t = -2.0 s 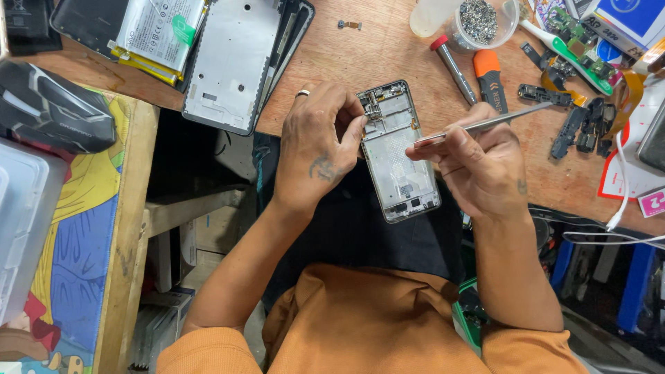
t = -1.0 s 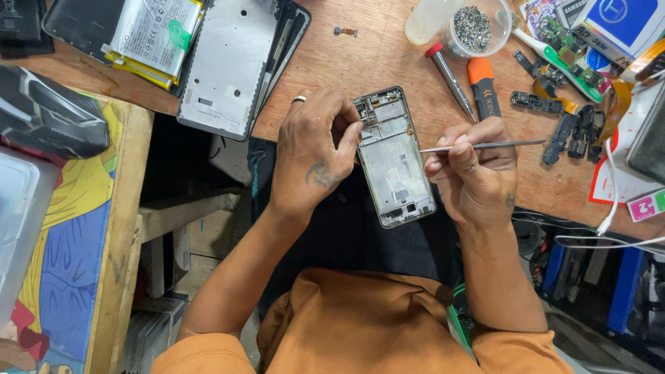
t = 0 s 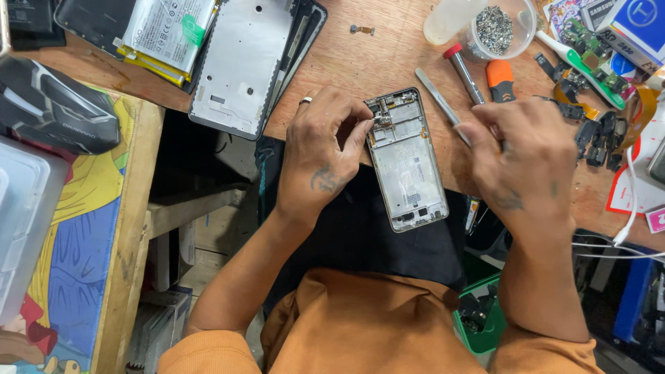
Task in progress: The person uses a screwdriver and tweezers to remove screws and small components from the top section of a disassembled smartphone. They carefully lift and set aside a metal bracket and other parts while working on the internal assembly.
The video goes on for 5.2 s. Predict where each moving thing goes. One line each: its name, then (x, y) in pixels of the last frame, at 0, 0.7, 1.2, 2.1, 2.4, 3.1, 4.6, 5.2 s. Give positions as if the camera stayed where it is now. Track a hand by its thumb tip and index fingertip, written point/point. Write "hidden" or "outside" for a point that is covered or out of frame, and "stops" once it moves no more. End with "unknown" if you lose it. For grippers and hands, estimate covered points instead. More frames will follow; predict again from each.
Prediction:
metal tweezers: (445, 106) (424, 81) stops
red-capped precision screwdriver: (467, 78) (467, 78) (467, 78) (467, 78) (467, 78) (467, 78) (464, 86) (448, 91)
left hand: (368, 124)/(364, 117) (376, 130)/(373, 123) (370, 117)/(364, 114) (371, 125)/(368, 115) (370, 119)/(361, 118) (363, 128)/(361, 119) (374, 134)/(361, 115) (374, 140)/(365, 134)
right hand: (467, 129)/(480, 116) (457, 246)/(466, 234) (437, 168)/(444, 147) (390, 128)/(390, 110) (390, 119)/(393, 107) (404, 142)/(388, 128) (480, 108)/(486, 95) (425, 101)/(481, 60)

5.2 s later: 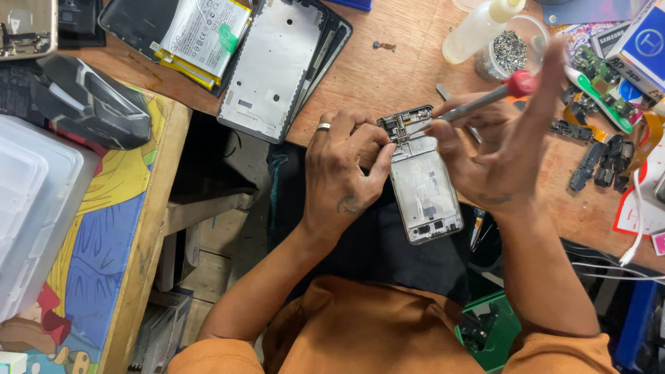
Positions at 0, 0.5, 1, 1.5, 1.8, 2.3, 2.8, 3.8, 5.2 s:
red-capped precision screwdriver: (473, 105) (431, 112) (430, 116) (428, 108) (430, 111) (429, 113) (412, 118) (418, 115) (447, 101)
right hand: (444, 113)/(503, 78) (408, 127)/(459, 78) (405, 125)/(451, 84) (403, 121)/(448, 70) (405, 124)/(452, 77) (403, 126)/(446, 79) (394, 128)/(419, 84) (411, 128)/(433, 84) (427, 113)/(484, 67)

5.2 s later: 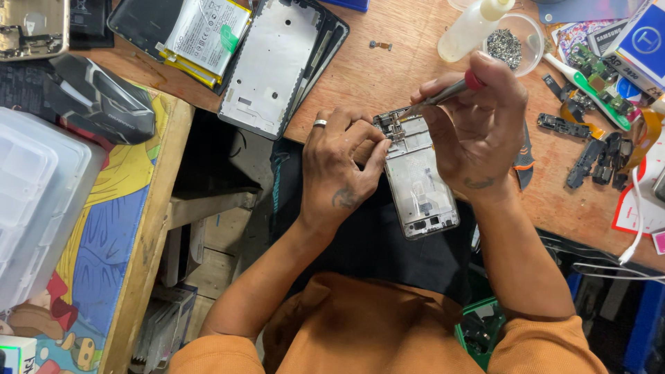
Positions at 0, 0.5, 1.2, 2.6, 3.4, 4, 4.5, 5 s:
disassembled smartphone frame: (416, 172) (419, 174) (429, 192) (418, 176) stops
red-capped precision screwdriver: (439, 98) (465, 94) outside (444, 101) (461, 144) (452, 147) stops
left hand: (387, 143)/(378, 141) (402, 138)/(390, 117) (526, 70)/(518, 77) (387, 156)/(379, 143) (389, 155)/(377, 140) (384, 136)/(378, 122) (389, 136)/(381, 121) (390, 128)/(382, 120)
right hand: (422, 111)/(474, 65) (449, 106)/(524, 57) (656, 80)/outside (433, 110)/(466, 93) (449, 146)/(477, 138) (445, 150)/(469, 138) stops

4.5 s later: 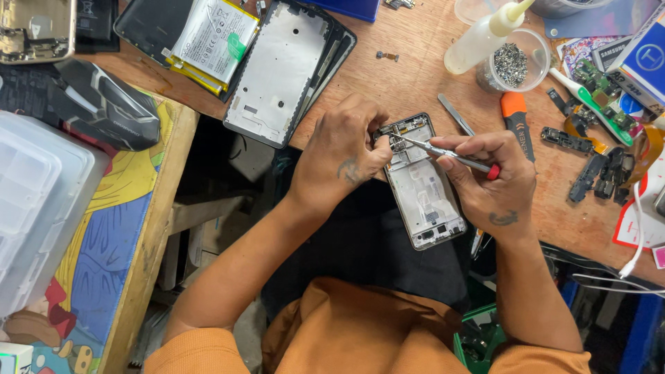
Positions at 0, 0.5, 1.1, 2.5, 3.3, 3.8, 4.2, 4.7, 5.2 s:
red-capped precision screwdriver: (449, 155) (451, 155) (452, 158) (456, 159) (439, 171) (439, 174) (454, 171) (457, 179) (452, 180)
left hand: (389, 141)/(381, 126) (390, 133)/(383, 126) (392, 123)/(380, 120) (400, 153)/(391, 142) (395, 155)/(390, 141) (394, 155)/(389, 142) (394, 151)/(388, 142) (391, 146)/(388, 134) (390, 148)/(388, 119)
right hand: (443, 158)/(466, 146) (443, 157)/(466, 147) (446, 160)/(469, 148) (451, 160)/(470, 148) (434, 174)/(448, 170) (436, 177)/(444, 174) (448, 173)/(459, 167) (451, 179)/(460, 174) (443, 182)/(452, 171)

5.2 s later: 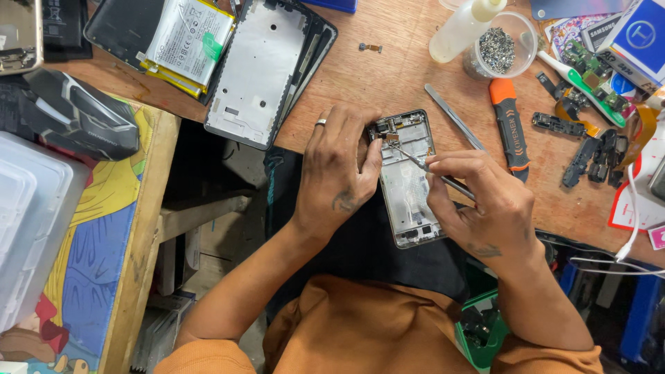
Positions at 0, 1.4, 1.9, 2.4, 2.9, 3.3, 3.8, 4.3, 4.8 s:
red-capped precision screwdriver: (442, 175) (440, 174) (460, 128) (448, 128) (487, 129) stops
left hand: (378, 143)/(374, 113) (374, 141)/(374, 129) (378, 143)/(376, 134) (380, 145)/(372, 130) (379, 149)/(374, 123) (376, 137)/(367, 131) (372, 135)/(374, 123) stops
right hand: (433, 176)/(441, 165) (441, 178)/(446, 172) (463, 133)/(474, 129) (439, 134)/(451, 116) (400, 133)/(400, 124) (399, 131)/(404, 125) (398, 134)/(394, 120) stops

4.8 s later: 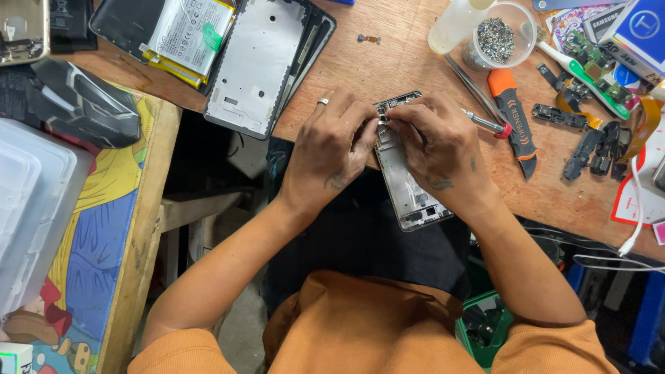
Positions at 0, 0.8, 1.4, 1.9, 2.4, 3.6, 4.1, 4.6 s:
left hand: (375, 124)/(373, 116) (386, 121)/(377, 117) (386, 113)/(381, 108) (384, 113)/(377, 108) (381, 118)/(376, 112) (383, 117)/(378, 115) (377, 113)/(371, 113) (378, 125)/(380, 118)

